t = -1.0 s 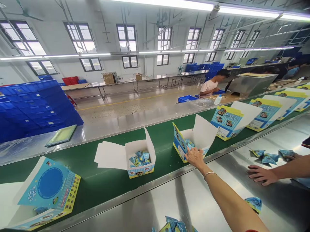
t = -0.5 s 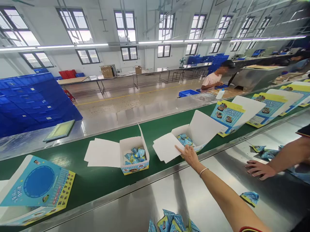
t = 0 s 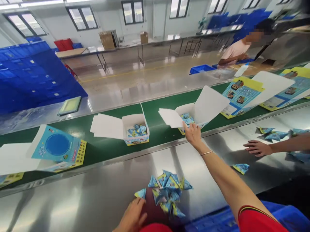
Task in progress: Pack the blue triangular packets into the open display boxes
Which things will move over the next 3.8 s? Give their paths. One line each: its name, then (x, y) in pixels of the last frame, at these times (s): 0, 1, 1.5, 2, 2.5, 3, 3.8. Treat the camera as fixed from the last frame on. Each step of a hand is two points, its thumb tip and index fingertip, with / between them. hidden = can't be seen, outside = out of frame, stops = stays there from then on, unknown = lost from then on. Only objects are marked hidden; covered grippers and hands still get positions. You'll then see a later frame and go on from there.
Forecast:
open blue and yellow display box: (190, 119) (155, 195) stops
blue triangular packet: (140, 193) (133, 209) hidden hidden outside outside outside
blue triangular packet: (186, 185) (190, 190) outside hidden hidden hidden hidden
blue triangular packet: (166, 208) (166, 208) (166, 208) (166, 208) (166, 208) (167, 208) outside
left hand: (145, 216)/(147, 206) (138, 210)/(134, 206) unknown
right hand: (184, 132)/(182, 123) (190, 188)/(189, 184) unknown

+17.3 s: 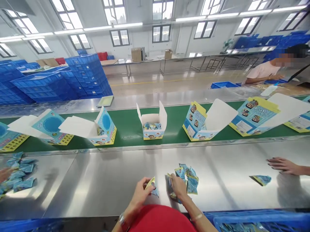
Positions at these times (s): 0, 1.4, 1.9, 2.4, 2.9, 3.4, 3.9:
blue triangular packet: (170, 180) (203, 163) (201, 122) hidden hidden hidden hidden
right hand: (172, 178)/(171, 179) (207, 155)/(200, 158) (203, 119)/(200, 121) (205, 136)/(206, 136) (194, 186)/(195, 178) (193, 183)/(192, 179) (190, 180)/(190, 178)

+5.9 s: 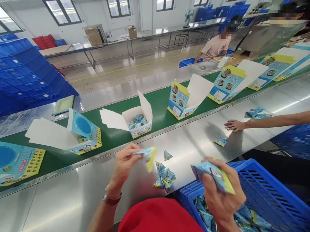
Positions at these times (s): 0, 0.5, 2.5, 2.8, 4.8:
blue triangular packet: (147, 155) (163, 166) (130, 165) (139, 169) (146, 166)
blue triangular packet: hidden (176, 175) hidden (221, 199) hidden
left hand: (141, 159)/(143, 157) (172, 176)/(174, 177) (130, 172)/(126, 166) (137, 171)/(137, 164) (149, 153)/(146, 156)

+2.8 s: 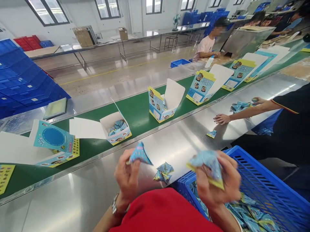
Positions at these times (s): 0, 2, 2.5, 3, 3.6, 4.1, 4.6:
open blue and yellow display box: (116, 128) (116, 128) (165, 106) (149, 113) stops
blue triangular packet: (139, 154) (144, 158) (136, 143) (130, 130) (131, 137) (119, 135) (132, 158)
blue triangular packet: hidden hidden hidden (208, 158) (158, 157) (162, 151) (162, 151)
left hand: (138, 156)/(137, 150) (147, 146)/(144, 149) (151, 113)/(150, 114) (129, 126)/(127, 129) (132, 133)/(130, 136) (120, 130)/(115, 134) (133, 155)/(127, 156)

